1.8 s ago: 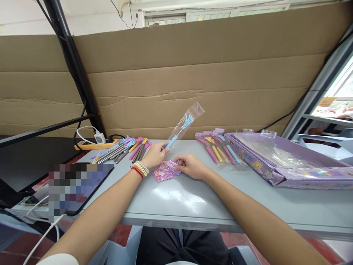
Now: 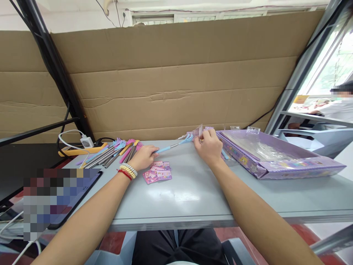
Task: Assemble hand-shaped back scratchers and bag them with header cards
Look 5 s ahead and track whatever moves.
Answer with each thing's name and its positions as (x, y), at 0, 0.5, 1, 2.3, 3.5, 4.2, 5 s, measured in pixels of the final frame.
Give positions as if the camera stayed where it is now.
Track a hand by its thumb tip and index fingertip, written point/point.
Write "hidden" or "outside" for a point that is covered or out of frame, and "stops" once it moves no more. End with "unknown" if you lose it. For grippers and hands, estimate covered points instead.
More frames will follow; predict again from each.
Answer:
blue back scratcher in clear bag: (176, 144) (175, 144) (175, 144) (174, 144) (174, 145) (172, 132) (188, 143)
purple header card: (204, 132) (208, 131) (207, 132) (199, 134) (194, 136) (189, 112) (213, 129)
left hand: (156, 153)/(160, 155) (155, 154)/(159, 155) (155, 154)/(158, 155) (155, 154)/(156, 157) (155, 155)/(156, 156) (161, 151)/(160, 156) (157, 158)/(171, 147)
right hand: (199, 137)/(200, 140) (205, 132)/(212, 132) (203, 132)/(207, 128) (199, 138)/(201, 134) (194, 139)/(193, 136) (193, 136)/(196, 132) (186, 140)/(188, 144)

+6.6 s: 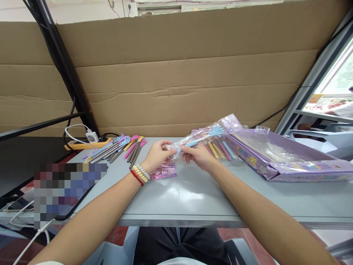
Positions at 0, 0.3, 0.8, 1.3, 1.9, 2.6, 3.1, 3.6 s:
blue back scratcher in clear bag: (201, 138) (201, 141) (200, 139) (198, 141) (190, 143) (162, 132) (168, 131) (173, 138)
purple header card: (231, 123) (231, 126) (230, 122) (221, 119) (206, 116) (160, 109) (161, 106) (160, 121)
left hand: (179, 150)/(172, 145) (176, 147)/(170, 146) (180, 149)/(174, 146) (178, 163)/(176, 158) (184, 169)/(185, 164) (170, 147)/(165, 148) (180, 151)/(175, 152) (179, 146)/(175, 152)
right hand: (180, 149)/(181, 149) (177, 152)/(179, 148) (180, 154)/(183, 152) (181, 160)/(182, 157) (178, 168)/(178, 158) (185, 157)/(183, 151) (172, 165)/(179, 161) (179, 153)/(184, 153)

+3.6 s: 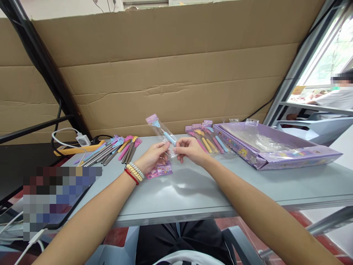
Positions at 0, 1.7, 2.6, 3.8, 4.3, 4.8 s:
blue back scratcher in clear bag: (166, 135) (214, 138) (210, 139) stops
purple header card: (152, 119) (200, 124) hidden hidden hidden hidden
left hand: (172, 143)/(169, 149) (172, 152)/(170, 151) (147, 147)/(148, 147) (130, 155)/(129, 153) (132, 154)/(130, 153) unknown
right hand: (172, 150)/(178, 150) (211, 141)/(214, 144) (186, 144)/(186, 143) (183, 155)/(184, 156) stops

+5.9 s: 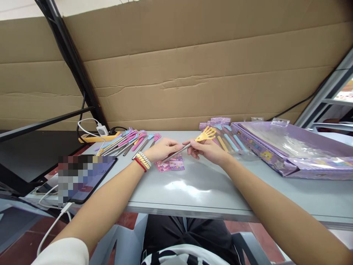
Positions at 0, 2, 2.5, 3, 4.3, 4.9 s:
yellow-clawed back scratcher with metal shaft: (190, 145) (200, 141) (200, 140) (218, 126) (215, 131) (211, 132)
yellow handle grip: hidden (96, 148) (102, 140) (173, 131) (182, 141) (186, 145)
left hand: (184, 145)/(178, 154) (101, 147)/(100, 145) (108, 145)/(96, 145) (168, 134)/(165, 137) (179, 142)/(179, 148) (184, 145)/(185, 152)
right hand: (191, 141)/(184, 146) (197, 131)/(197, 140) (197, 130)/(198, 140) (218, 120)/(217, 126) (222, 123)/(223, 129) (214, 123)/(214, 131)

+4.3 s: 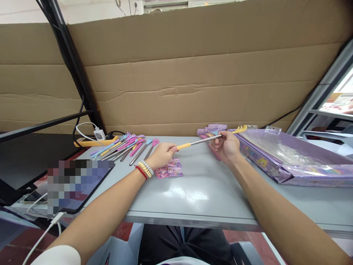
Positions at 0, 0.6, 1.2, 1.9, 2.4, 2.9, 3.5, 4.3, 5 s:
yellow-clawed back scratcher with metal shaft: (212, 138) (209, 139) (204, 142) (204, 151) (204, 147) (209, 143) (209, 156) (209, 161) (211, 153)
yellow handle grip: (181, 147) (184, 151) (179, 146) (185, 154) (187, 156) (199, 167) (203, 177) stops
left hand: (177, 148)/(178, 154) (183, 151)/(183, 158) (175, 146)/(172, 155) (187, 156)/(181, 163) (188, 158)/(181, 165) (203, 168)/(201, 173) (206, 180)/(206, 185) (205, 182)/(206, 188) (204, 180)/(203, 185)
right hand: (219, 131)/(220, 136) (212, 130)/(212, 138) (205, 145)/(204, 142) (205, 152)/(204, 154) (206, 146)/(204, 145) (203, 116)/(214, 122) (195, 120)/(214, 132) (192, 144)/(214, 146) (226, 114)/(211, 126)

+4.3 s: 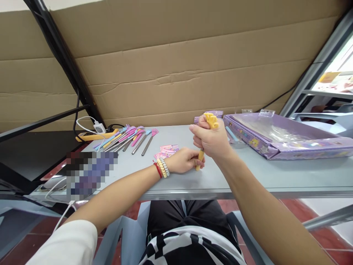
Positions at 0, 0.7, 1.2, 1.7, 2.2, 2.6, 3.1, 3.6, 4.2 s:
yellow-clawed back scratcher with metal shaft: (205, 143) (206, 135) (207, 141) (205, 142) (203, 142) (186, 120) (182, 129) (183, 130) (187, 126)
yellow handle grip: (200, 160) (199, 159) (200, 161) (199, 161) (197, 160) (174, 130) (168, 134) (171, 134) (176, 133)
left hand: (202, 162)/(203, 167) (201, 161)/(200, 164) (201, 164)/(200, 167) (201, 163)/(202, 168) (202, 161)/(201, 163) (175, 131)/(176, 136) (171, 135)/(169, 139) (172, 136)/(170, 140) (175, 135)/(174, 138)
right hand: (188, 127)/(208, 128) (218, 96)/(205, 110) (213, 103)/(215, 122) (210, 104)/(211, 124) (213, 99)/(208, 122) (192, 108)/(195, 111) (187, 125)/(191, 127) (193, 123)/(198, 130) (195, 117)/(202, 125)

